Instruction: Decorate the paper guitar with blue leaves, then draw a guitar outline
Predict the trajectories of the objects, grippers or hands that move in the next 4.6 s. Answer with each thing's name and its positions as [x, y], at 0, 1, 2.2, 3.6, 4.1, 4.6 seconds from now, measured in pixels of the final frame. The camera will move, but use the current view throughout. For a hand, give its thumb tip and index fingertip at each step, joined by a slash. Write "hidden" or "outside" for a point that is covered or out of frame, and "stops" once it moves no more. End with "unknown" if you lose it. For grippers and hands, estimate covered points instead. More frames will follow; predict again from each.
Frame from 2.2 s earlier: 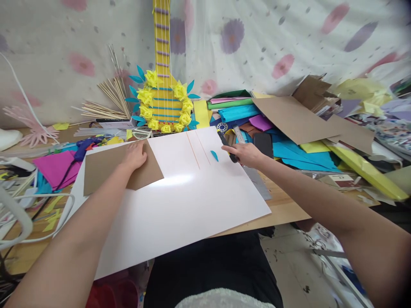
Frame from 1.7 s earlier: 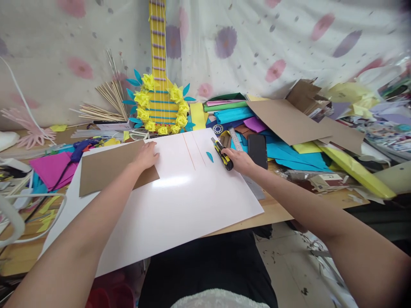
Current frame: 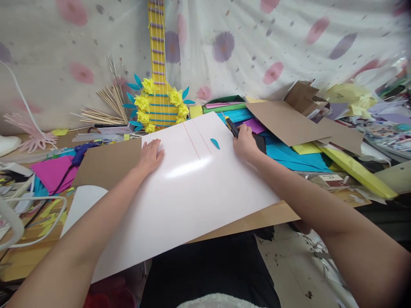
yellow and black utility knife: [232, 127] [197, 146] [191, 149] hidden [259, 186] [241, 121]
white board with orange lines: [183, 181] [192, 179] [190, 182] [190, 182] [190, 182] [193, 179]
left hand: [162, 150]/[161, 141] [182, 153]/[179, 145] [182, 154]/[179, 147] [182, 155]/[180, 148] [182, 154]/[181, 147] [175, 149]/[175, 144]
right hand: [235, 137]/[236, 129] [203, 152]/[195, 139] [198, 160]/[195, 156] unknown

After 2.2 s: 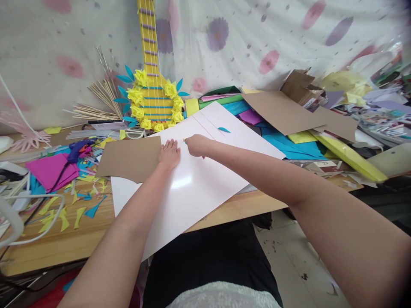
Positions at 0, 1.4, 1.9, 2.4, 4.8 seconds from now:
yellow and black utility knife: [187, 141] hidden [254, 173] [237, 112] hidden
white board with orange lines: [189, 173] [189, 173] [189, 173] [191, 172] [170, 202]
left hand: [178, 148]/[175, 141] [179, 148]/[177, 142] [179, 148]/[177, 141] [171, 143]/[171, 138] [143, 123]/[135, 130]

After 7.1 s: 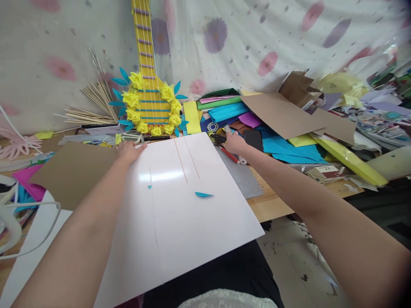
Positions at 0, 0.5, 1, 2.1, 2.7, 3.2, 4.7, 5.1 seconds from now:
yellow and black utility knife: [220, 140] [206, 134] [159, 148] hidden [150, 157] [154, 169] [225, 139] [225, 139]
white board with orange lines: [165, 208] [168, 197] [156, 207] [154, 209] [154, 209] [154, 209] [171, 205] [167, 212]
left hand: [146, 144]/[136, 146] [148, 142]/[139, 143] [151, 160]/[148, 152] [149, 161]/[149, 153] [149, 160]/[149, 153] [149, 160]/[148, 153] [154, 143]/[150, 141] [149, 140]/[151, 141]
right hand: [222, 144]/[227, 137] [209, 137]/[208, 139] [162, 152]/[166, 150] unknown

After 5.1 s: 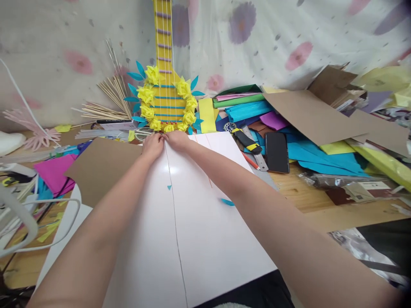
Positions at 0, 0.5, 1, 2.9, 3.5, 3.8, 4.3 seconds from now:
white board with orange lines: [177, 214] [222, 203] [224, 208] [228, 201] stops
plain white board piece: hidden [135, 237] [135, 234] [249, 35] [323, 60] [320, 64] [316, 81]
brown cardboard sheet with curved notch: [103, 167] [103, 167] [103, 167] [113, 186] [115, 183] [117, 182] [112, 188]
left hand: [161, 138]/[163, 139] [158, 139]/[160, 140] [154, 141]/[157, 138] [144, 145]/[138, 140] [150, 152]/[147, 148] [149, 152]/[148, 150] [150, 154]/[151, 151]
right hand: [163, 135]/[167, 138] [175, 131]/[179, 135] [172, 161]/[170, 159] [304, 80]/[285, 85] [310, 101]/[303, 103] [294, 109]/[290, 101] [284, 111]/[286, 111]

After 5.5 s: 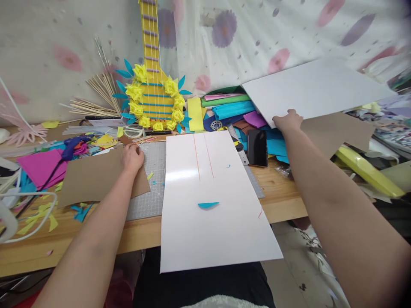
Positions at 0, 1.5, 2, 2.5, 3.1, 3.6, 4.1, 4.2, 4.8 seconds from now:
white board with orange lines: [209, 192] [198, 200] [178, 178] [166, 175] [166, 176] [160, 172] [164, 172] [164, 172] [174, 172]
orange pen: hidden hidden hidden [232, 156] [227, 152] [225, 143] [209, 147] [207, 148] [203, 147]
left hand: [139, 151]/[141, 147] [148, 147]/[146, 149] [135, 139]/[134, 144] unknown

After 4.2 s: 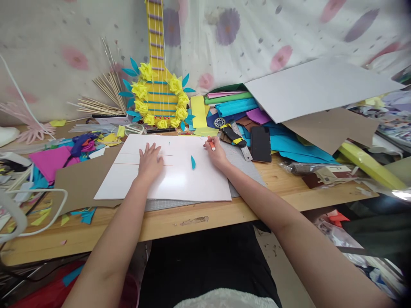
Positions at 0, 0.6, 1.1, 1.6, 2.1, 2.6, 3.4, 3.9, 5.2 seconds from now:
white board with orange lines: [169, 168] [178, 167] [172, 180] [178, 180] stops
orange pen: [211, 144] [208, 143] [208, 139] [198, 149] [195, 156] stops
left hand: [162, 157]/[162, 148] [151, 142]/[152, 137] [150, 146]/[148, 141] [170, 162]/[167, 151] [173, 159]/[168, 152] [171, 158]/[168, 152] stops
right hand: [206, 143]/[207, 142] [204, 145]/[203, 142] [207, 143]/[205, 139] [195, 144]/[192, 146] [188, 155]/[195, 157] [187, 154]/[193, 157] [186, 157]/[192, 159] [189, 153]/[194, 156] [186, 157]/[191, 158]

